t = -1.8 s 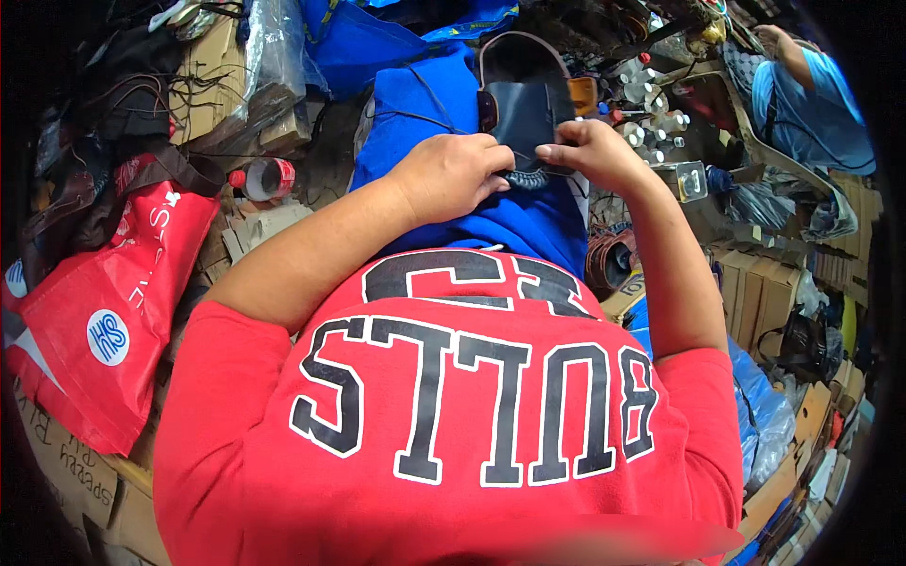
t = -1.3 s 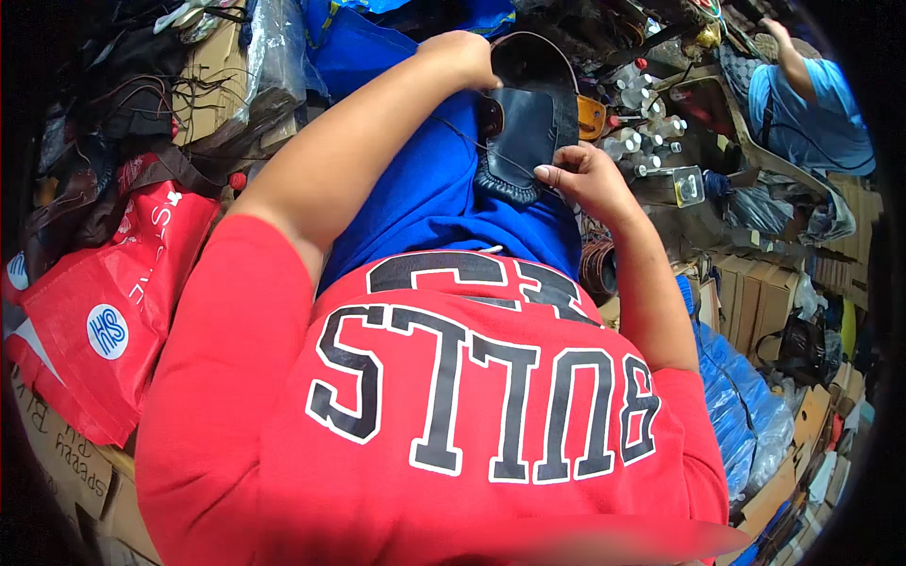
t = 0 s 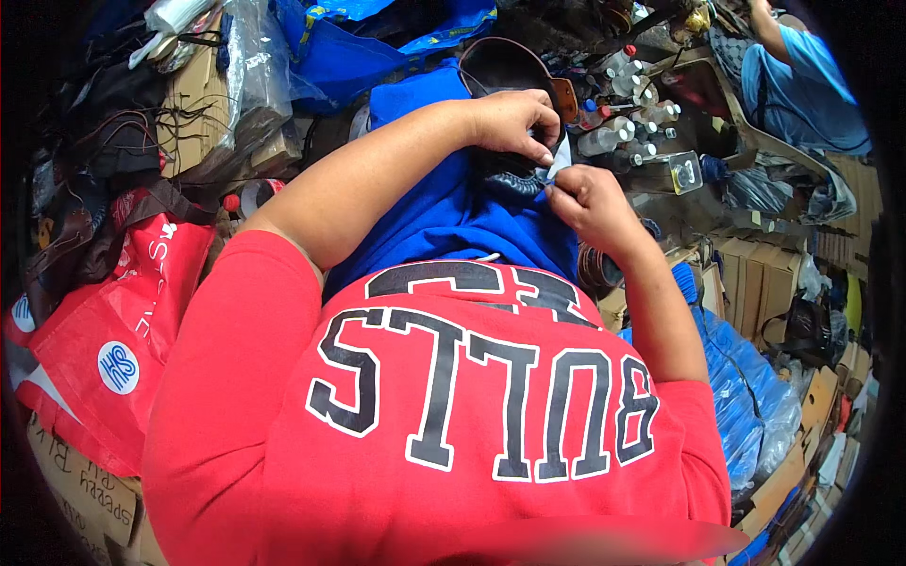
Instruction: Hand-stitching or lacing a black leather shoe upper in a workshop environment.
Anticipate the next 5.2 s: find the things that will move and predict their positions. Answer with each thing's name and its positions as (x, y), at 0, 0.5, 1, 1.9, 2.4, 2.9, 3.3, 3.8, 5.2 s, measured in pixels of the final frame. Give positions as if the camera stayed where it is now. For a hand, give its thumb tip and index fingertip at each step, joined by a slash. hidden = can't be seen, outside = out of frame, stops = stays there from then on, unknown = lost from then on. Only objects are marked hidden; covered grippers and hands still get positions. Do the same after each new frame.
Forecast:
black leather shoe upper: (515, 99) (513, 102) (514, 109) (518, 111) (514, 112) (511, 121) (516, 120) stops
needle with black thread: hidden hidden hidden hidden hidden (484, 156) (523, 169) (510, 153) (522, 172)
needle with black thread: (548, 178) (576, 175) (549, 175) (550, 175) (549, 178) stops
left hand: (543, 166)/(544, 148) (541, 159)/(541, 140) (537, 157)/(549, 155) (531, 166)/(553, 161) (526, 142)/(553, 140) (462, 156)/(473, 152) (498, 166)/(511, 164) (481, 156)/(490, 150) (506, 169)/(517, 167)
right hand: (550, 194)/(565, 200) (596, 203)/(592, 199) (577, 192)/(563, 176) (569, 192)/(557, 175) (556, 189)/(549, 173) (560, 204)/(544, 181) (563, 189)/(544, 175) (560, 205)/(540, 185) (558, 199)/(541, 175)

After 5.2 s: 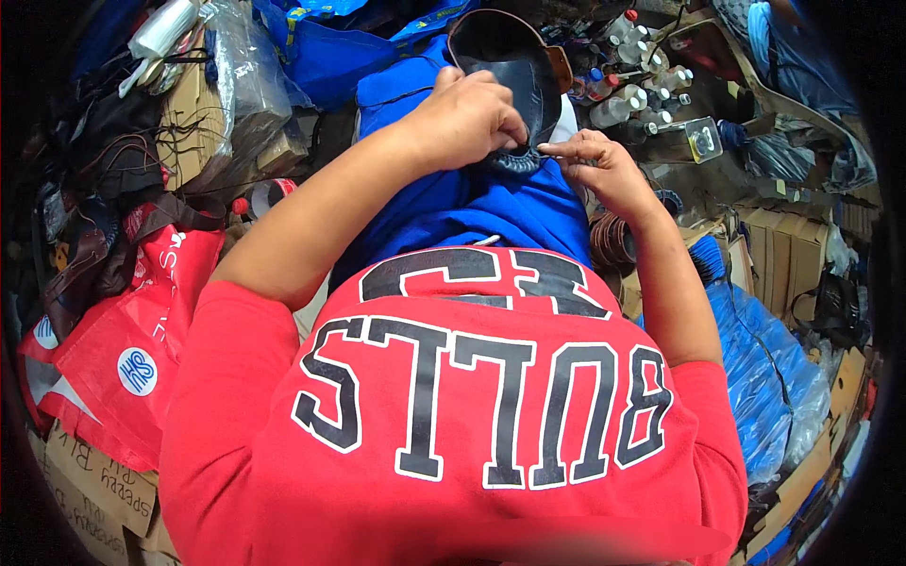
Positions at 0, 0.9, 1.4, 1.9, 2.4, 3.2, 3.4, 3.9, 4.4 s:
needle with black thread: (521, 147) (527, 147) (481, 134) (430, 121) (375, 112) (180, 94) (144, 112) hidden hidden
needle with black thread: (549, 156) (542, 150) (582, 176) (543, 144) (619, 162) (677, 208) (725, 254) (561, 141) (548, 149)
left hand: (504, 145)/(516, 142) (508, 147)/(509, 138) (514, 142)/(513, 136) (507, 143)/(510, 138) (364, 114)/(368, 110) (173, 101)/(167, 95) (146, 112)/(137, 110) (529, 130)/(546, 103) (521, 142)/(535, 131)
right hand: (564, 173)/(543, 149) (542, 153)/(551, 154) (590, 182)/(592, 178) (563, 151)/(563, 147) (629, 169)/(630, 163) (693, 221)/(692, 207) (724, 261)/(726, 252) (573, 136)/(566, 125) (556, 160)/(550, 148)

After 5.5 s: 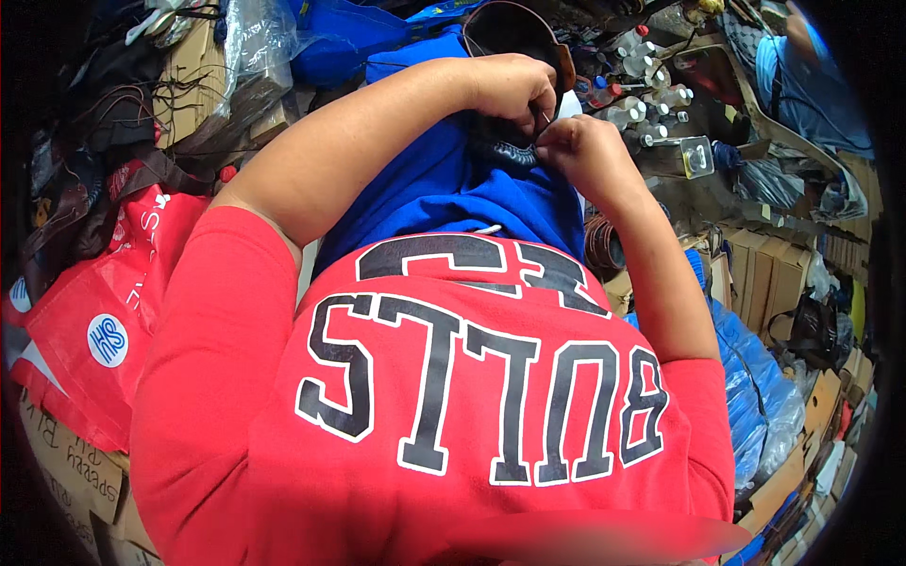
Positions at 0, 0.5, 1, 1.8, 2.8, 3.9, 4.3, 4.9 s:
needle with black thread: hidden (442, 132) (443, 76) hidden hidden hidden hidden (515, 115)
needle with black thread: (539, 134) (656, 182) (616, 215) (556, 135) (560, 143) stops
left hand: (518, 132)/(541, 122) (426, 140)/(425, 130) outside/(403, 28) (550, 128)/(562, 91) (546, 117)/(558, 108) (532, 128)/(554, 117) (536, 123)/(557, 111) (486, 113)/(501, 105)
right hand: (545, 152)/(542, 142) (721, 185)/(698, 159) (612, 223)/(616, 224) (549, 151)/(566, 155) (577, 161)/(567, 144) (566, 155)/(557, 141) (553, 151)/(554, 141) (575, 167)/(553, 142)

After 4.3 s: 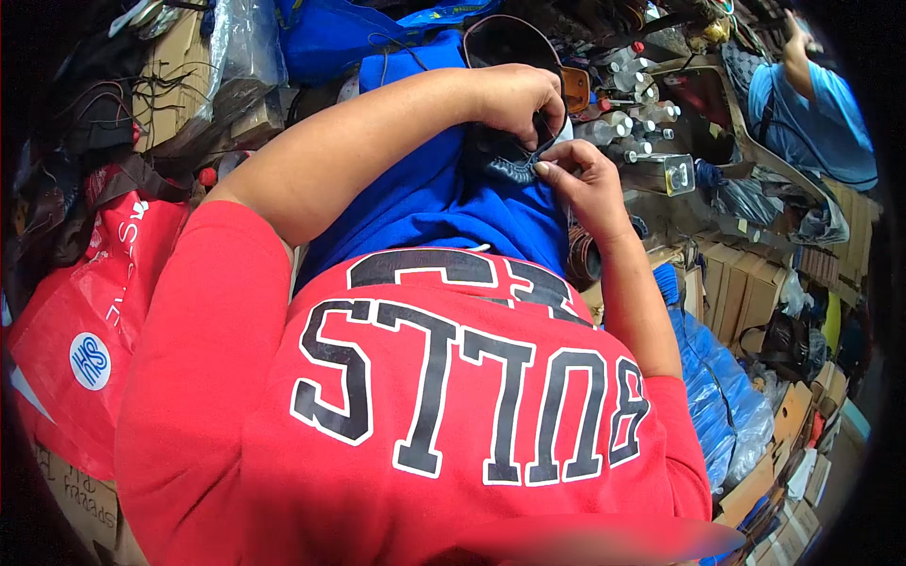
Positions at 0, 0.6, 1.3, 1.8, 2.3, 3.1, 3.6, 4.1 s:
needle with black thread: hidden (509, 135) (516, 147) (515, 151) (520, 152) hidden hidden (444, 68)
needle with black thread: (541, 161) (543, 165) (543, 160) (542, 163) (537, 161) (573, 163) (599, 157) (626, 151)
left hand: (527, 143)/(550, 131) (479, 131)/(495, 124) (493, 137)/(506, 137) (500, 150)/(511, 144) (513, 162)/(511, 145) (514, 149)/(515, 143) (509, 145)/(506, 140) (429, 78)/(425, 77)
right hand: (543, 172)/(544, 161) (562, 187)/(543, 163) (559, 176)/(542, 158) (550, 181)/(541, 158) (539, 164)/(540, 156) (591, 165)/(592, 164) (560, 164)/(557, 161) (640, 158)/(632, 156)

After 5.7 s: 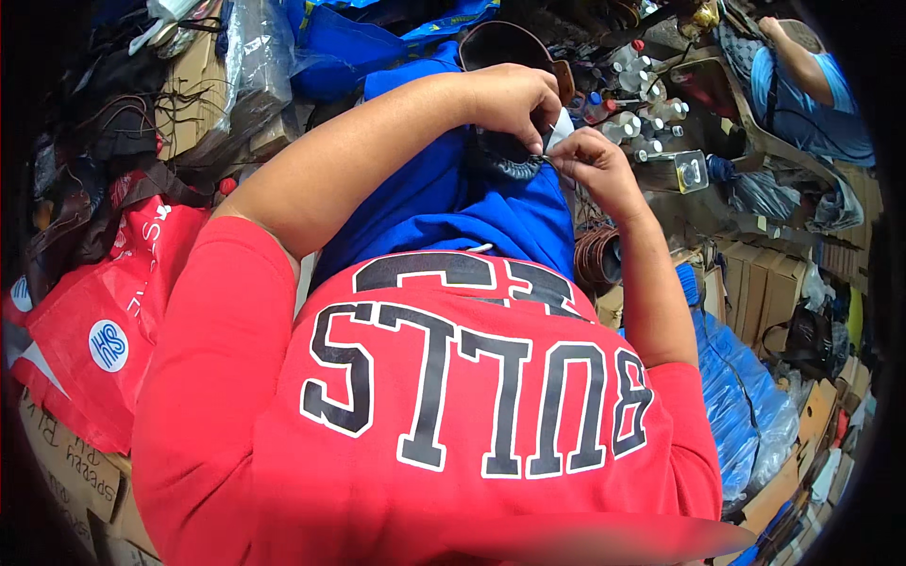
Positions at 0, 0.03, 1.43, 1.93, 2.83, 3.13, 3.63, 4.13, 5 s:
needle with black thread: hidden hidden (504, 148) (464, 61) hidden hidden hidden hidden hidden
needle with black thread: (546, 157) (548, 158) (569, 160) (597, 198) (620, 146) (550, 145) (566, 168) (551, 158) (545, 152)
left hand: (531, 148)/(543, 124) (530, 149)/(541, 127) (483, 149)/(492, 118) (421, 4)/(432, 50) (522, 103)/(515, 71) (544, 138)/(552, 85) (538, 129)/(547, 99) (535, 129)/(547, 125) (519, 121)/(547, 110)
right hand: (557, 166)/(551, 156) (557, 167)/(551, 157) (589, 166)/(579, 168) (607, 199)/(603, 200) (635, 160)/(632, 149) (545, 159)/(563, 162) (584, 176)/(579, 169) (569, 164)/(560, 153) (546, 158)/(546, 146)

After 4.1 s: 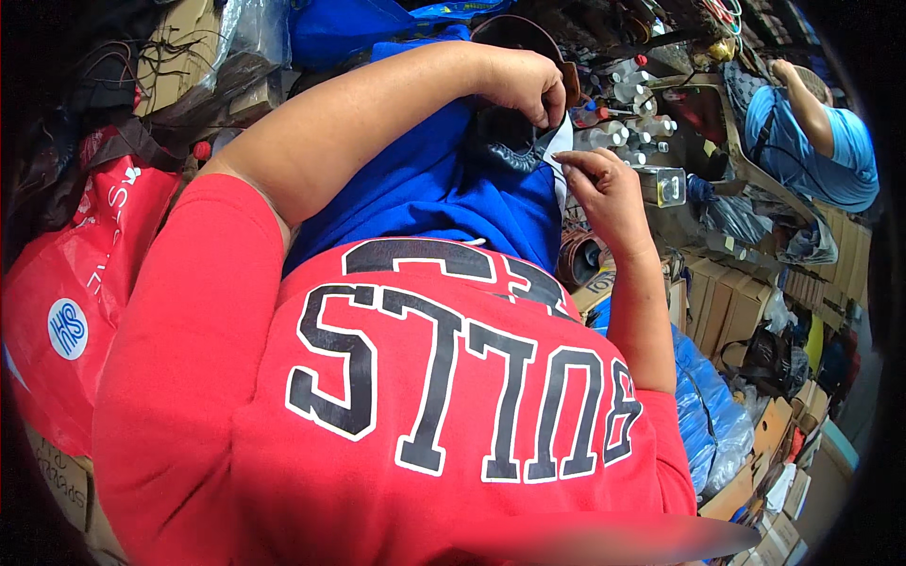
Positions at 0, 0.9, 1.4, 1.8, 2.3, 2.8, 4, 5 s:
needle with black thread: hidden hidden (502, 135) (517, 136) (521, 140) (513, 135) hidden (523, 69)
needle with black thread: (549, 160) (543, 153) (538, 155) (541, 152) (541, 152) (541, 151) (578, 150) (639, 126)
left hand: (537, 129)/(548, 127) (523, 119)/(552, 112) (479, 124)/(489, 119) (491, 129)/(506, 126) (496, 132)/(509, 130) (492, 133)/(509, 124) (515, 139)/(518, 131) (501, 52)/(488, 57)
right hand: (567, 169)/(559, 157) (543, 159)/(544, 147) (545, 180)/(537, 156) (559, 168)/(541, 146) (554, 160)/(539, 146) (546, 168)/(539, 145) (591, 157)/(591, 156) (659, 133)/(650, 123)

